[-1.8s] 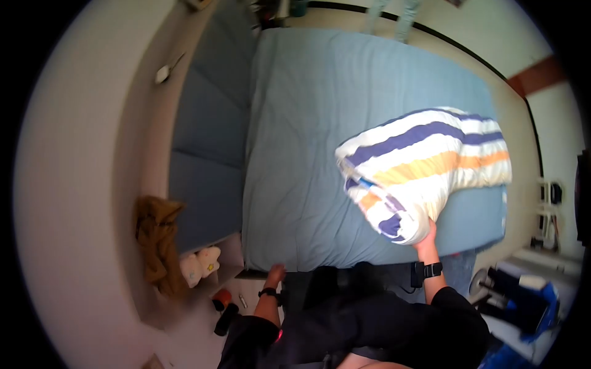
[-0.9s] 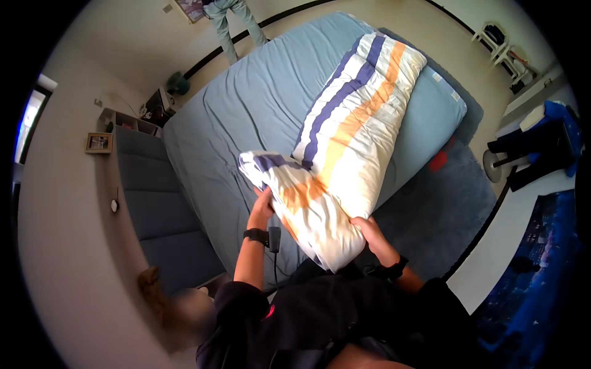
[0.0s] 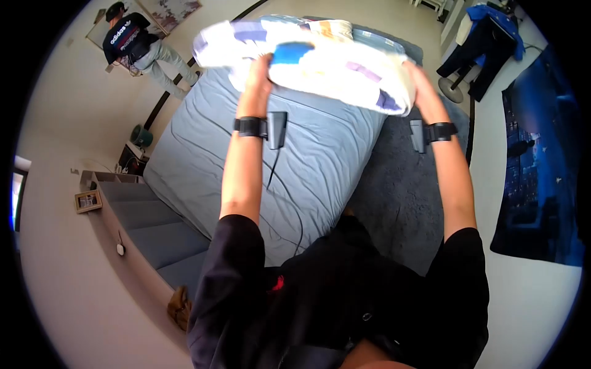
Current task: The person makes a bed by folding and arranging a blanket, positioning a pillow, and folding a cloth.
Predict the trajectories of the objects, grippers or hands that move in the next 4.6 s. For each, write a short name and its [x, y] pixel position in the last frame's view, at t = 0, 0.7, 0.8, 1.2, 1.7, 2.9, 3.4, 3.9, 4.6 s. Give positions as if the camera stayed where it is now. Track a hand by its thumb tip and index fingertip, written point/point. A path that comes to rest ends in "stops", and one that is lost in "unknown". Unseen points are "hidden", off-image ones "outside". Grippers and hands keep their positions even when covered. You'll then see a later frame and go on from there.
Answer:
striped quilted blanket: [309, 65] [312, 145] [311, 144] [311, 143] [316, 125] [320, 127] [319, 126] [313, 120] [316, 144]
left hand: [278, 65]/[283, 65] [279, 242]/[281, 240] [278, 237]/[282, 235] [267, 219]/[279, 221] [276, 224]/[279, 224] [274, 213]/[277, 215] [267, 189]/[273, 191] [264, 203]/[266, 205] [267, 238]/[272, 231]
right hand: [396, 75]/[386, 76] [344, 221]/[344, 215] [346, 221]/[347, 215] [344, 216]/[345, 205] [358, 229]/[354, 233] [374, 198]/[370, 197] [372, 184]/[361, 183] [375, 197]/[373, 195] [355, 228]/[354, 217]

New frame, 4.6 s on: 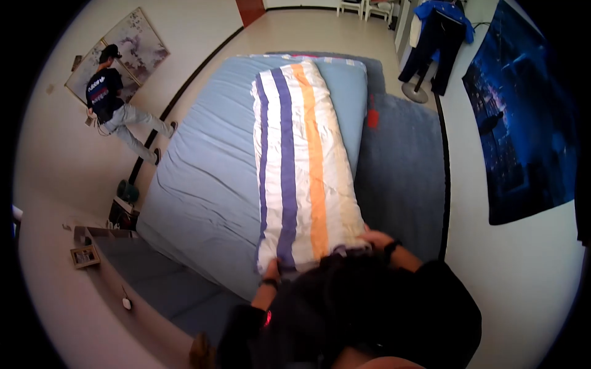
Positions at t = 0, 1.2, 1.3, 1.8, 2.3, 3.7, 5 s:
striped quilted blanket: [305, 166] [300, 141] [298, 123] [292, 89] [292, 89] [300, 99] [284, 60]
left hand: [275, 268]/[279, 260] [275, 228]/[277, 228] [260, 175]/[262, 175] [323, 112]/[339, 60] [380, 175]/[392, 166] [309, 178]/[308, 179] [248, 110]/[248, 111]
right hand: [359, 236]/[354, 227] [363, 179]/[361, 184] [361, 139]/[357, 142] [355, 184]/[355, 188] [381, 205]/[380, 208] [354, 171]/[357, 172] [345, 84]/[343, 87]

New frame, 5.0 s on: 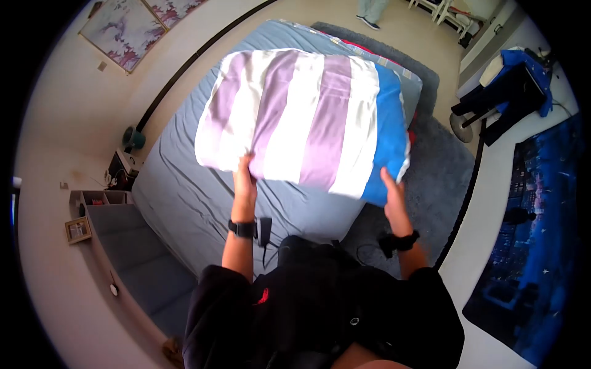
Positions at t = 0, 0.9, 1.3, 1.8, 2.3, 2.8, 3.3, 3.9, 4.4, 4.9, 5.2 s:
striped quilted blanket: [305, 122] [331, 181] [330, 137] [318, 97] [318, 97] [318, 107] [306, 120] [249, 246] [259, 235] [264, 205] [261, 197]
left hand: [247, 155]/[250, 149] [284, 245]/[283, 249] [281, 150]/[288, 152] [287, 169]/[290, 166] [256, 212]/[259, 210] [350, 206]/[350, 205] [298, 252]/[296, 248] [280, 316]/[282, 315] [265, 281]/[267, 277] [291, 269]/[292, 266] [284, 267]/[281, 264]
right hand: [384, 169]/[381, 163] [376, 263]/[379, 239] [391, 177]/[404, 153] [369, 160]/[374, 147] [376, 178]/[381, 169] [352, 158]/[352, 152] [345, 159]/[348, 156] [278, 262]/[281, 261] [312, 226]/[313, 217] [311, 203]/[313, 189] [314, 175]/[315, 174]

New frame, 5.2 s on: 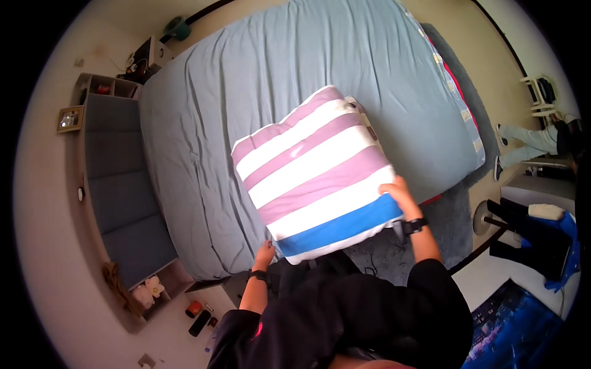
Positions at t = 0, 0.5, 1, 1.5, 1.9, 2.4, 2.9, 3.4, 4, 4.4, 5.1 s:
striped quilted blanket: [317, 177] [320, 167] [301, 182] [235, 247] [182, 273] [182, 273] [182, 273] [182, 273] [182, 273] [182, 273] [221, 207]
brown cloth: [120, 289] [120, 289] [120, 289] [120, 289] [120, 289] [103, 254] [250, 300] [238, 307] [113, 318] [117, 321] [117, 321]
left hand: [272, 247]/[270, 240] [281, 215]/[280, 212] [265, 213]/[267, 211] [208, 257]/[210, 249] [151, 306]/[141, 295] [96, 278]/[93, 276] [220, 325]/[217, 312] [230, 331]/[221, 294] [124, 318]/[103, 315] [136, 307]/[118, 301] [205, 265]/[198, 259]
right hand: [381, 189]/[381, 187] [381, 174]/[386, 163] [370, 196]/[365, 199] [355, 251]/[346, 248] [349, 234]/[348, 216] [339, 267]/[338, 260] [242, 300]/[228, 282] [227, 332]/[213, 313] [267, 298]/[261, 287] [306, 263]/[314, 243] [296, 212]/[298, 204]

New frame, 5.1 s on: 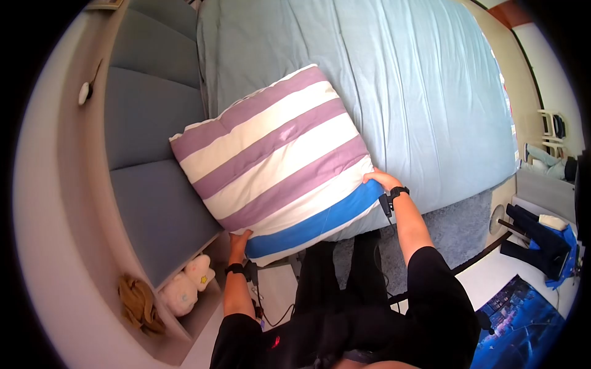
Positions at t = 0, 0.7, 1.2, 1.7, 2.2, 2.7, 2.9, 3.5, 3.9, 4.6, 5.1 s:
striped quilted blanket: [279, 166] [303, 175] [326, 171] stops
left hand: [250, 232]/[239, 225] [242, 239]/[242, 232] [270, 236]/[255, 226] [321, 195]/[323, 177] [334, 170]/[331, 151] [333, 167]/[326, 149] [338, 161]/[336, 146] [303, 156]/[278, 144] [301, 156]/[278, 146] [308, 198]/[296, 186] [315, 229]/[305, 215]
right hand: [365, 178]/[363, 171] [395, 205]/[391, 211] [409, 226]/[415, 212] [357, 199]/[352, 186] [360, 171]/[358, 154] [366, 161]/[367, 143] [354, 161]/[346, 148] [369, 148]/[380, 124] [364, 149]/[378, 125] [390, 175]/[395, 161] [407, 221]/[413, 210]

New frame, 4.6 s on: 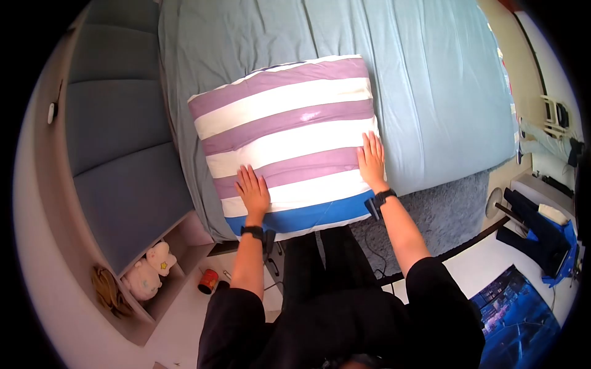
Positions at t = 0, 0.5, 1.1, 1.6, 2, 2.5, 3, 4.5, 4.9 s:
striped quilted blanket: [291, 148] [291, 148] [291, 150] [279, 147] [274, 153] [256, 153] stops
brown cloth: [110, 291] [110, 291] [110, 291] [110, 291] [110, 291] [129, 314] [160, 357] [128, 345] [122, 298]
left hand: [263, 178]/[250, 166] [271, 212]/[257, 198] [305, 215]/[296, 207] [266, 251]/[264, 242] [137, 312]/[121, 316] [145, 322]/[130, 314] [165, 365]/[153, 362] [143, 352]/[132, 357] [150, 303]/[131, 310]
right hand: [358, 150]/[364, 134] [382, 203]/[390, 191] [351, 206]/[353, 192] [349, 204]/[350, 194] [335, 202]/[339, 201] [241, 240]/[239, 227] [146, 342]/[139, 338] [115, 333]/[102, 332] [145, 310]/[136, 308]

